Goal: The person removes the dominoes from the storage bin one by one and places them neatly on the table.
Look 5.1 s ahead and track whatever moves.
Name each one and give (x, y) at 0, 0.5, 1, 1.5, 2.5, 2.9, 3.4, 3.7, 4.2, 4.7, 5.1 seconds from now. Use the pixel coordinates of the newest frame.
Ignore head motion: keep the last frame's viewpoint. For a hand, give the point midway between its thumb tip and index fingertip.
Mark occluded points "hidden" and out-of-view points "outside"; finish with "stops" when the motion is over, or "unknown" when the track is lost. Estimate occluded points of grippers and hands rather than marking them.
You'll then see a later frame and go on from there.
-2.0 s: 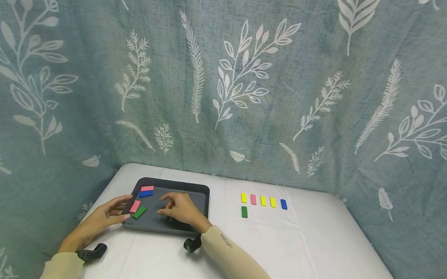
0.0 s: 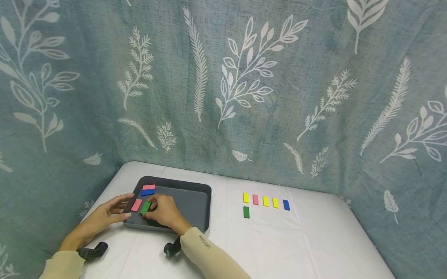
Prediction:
green domino: (145, 208) (155, 204) (170, 202) (187, 201) (220, 204) (236, 205) (252, 209) (256, 212) stops
right hand: (154, 206) (163, 203) (177, 199) (193, 199) (227, 202) (241, 204) (256, 206) (260, 209) (261, 210) (261, 209) (256, 201)

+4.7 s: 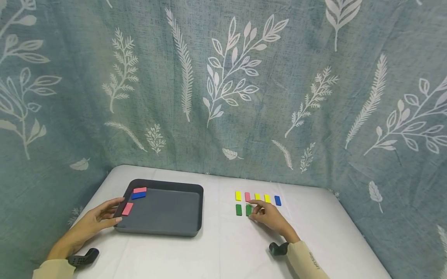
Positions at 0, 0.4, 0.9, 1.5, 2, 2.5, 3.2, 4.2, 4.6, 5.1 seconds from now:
pink domino: (128, 208) (128, 208) (128, 208) (128, 208) (128, 208) (128, 208) (128, 208) (126, 209) (128, 208) (141, 204)
right hand: (253, 206) (248, 199) (225, 196) (195, 196) (187, 194) (167, 196) (140, 204) (137, 206) (139, 205) (151, 201)

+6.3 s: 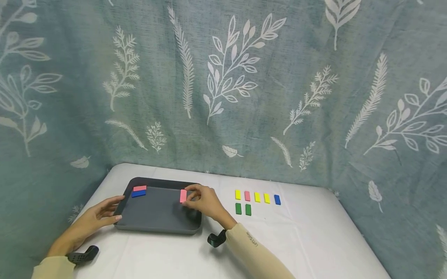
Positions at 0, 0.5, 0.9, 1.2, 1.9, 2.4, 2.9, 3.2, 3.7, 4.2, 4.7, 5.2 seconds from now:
pink domino: (183, 196) (204, 196) (222, 197) (236, 200) (257, 208) stops
right hand: (191, 194) (211, 194) (228, 196) (241, 198) (262, 206) (265, 208) (264, 208) (264, 204) (249, 191) (225, 184) (199, 183) (172, 185)

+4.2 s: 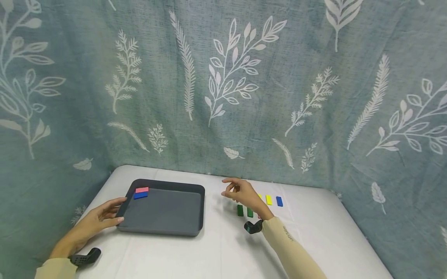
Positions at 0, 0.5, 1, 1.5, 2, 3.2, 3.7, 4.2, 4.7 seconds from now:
blue domino: (141, 195) (141, 195) (141, 195) (141, 195) (141, 195) (136, 200) (135, 201) (133, 206) (144, 203)
right hand: (227, 186) (200, 185) (174, 187) (160, 189) (154, 192) (152, 195) (151, 196) (145, 201) (158, 203)

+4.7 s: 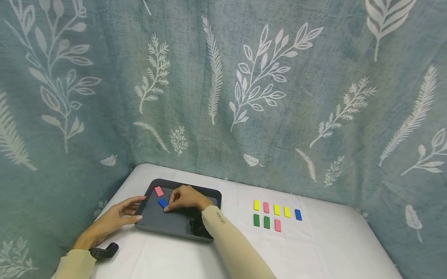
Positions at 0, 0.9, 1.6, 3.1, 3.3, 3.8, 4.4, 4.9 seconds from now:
blue domino: (163, 203) (165, 205) (179, 197) (231, 201) (238, 202) (257, 211) (277, 220) (289, 224)
right hand: (176, 204) (173, 202) (186, 195) (236, 199) (242, 201) (262, 209) (280, 218) (293, 221)

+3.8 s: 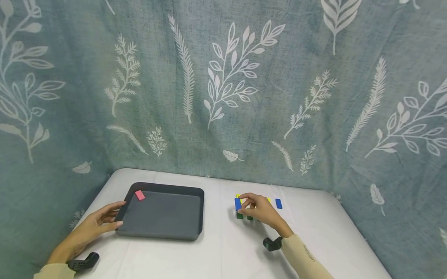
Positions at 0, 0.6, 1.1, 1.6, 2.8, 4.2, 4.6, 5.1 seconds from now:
blue domino: (238, 204) (257, 211) (269, 213) (270, 216) stops
right hand: (243, 202) (261, 209) (273, 210) (275, 213) (254, 193) (184, 189) (169, 191) (156, 195)

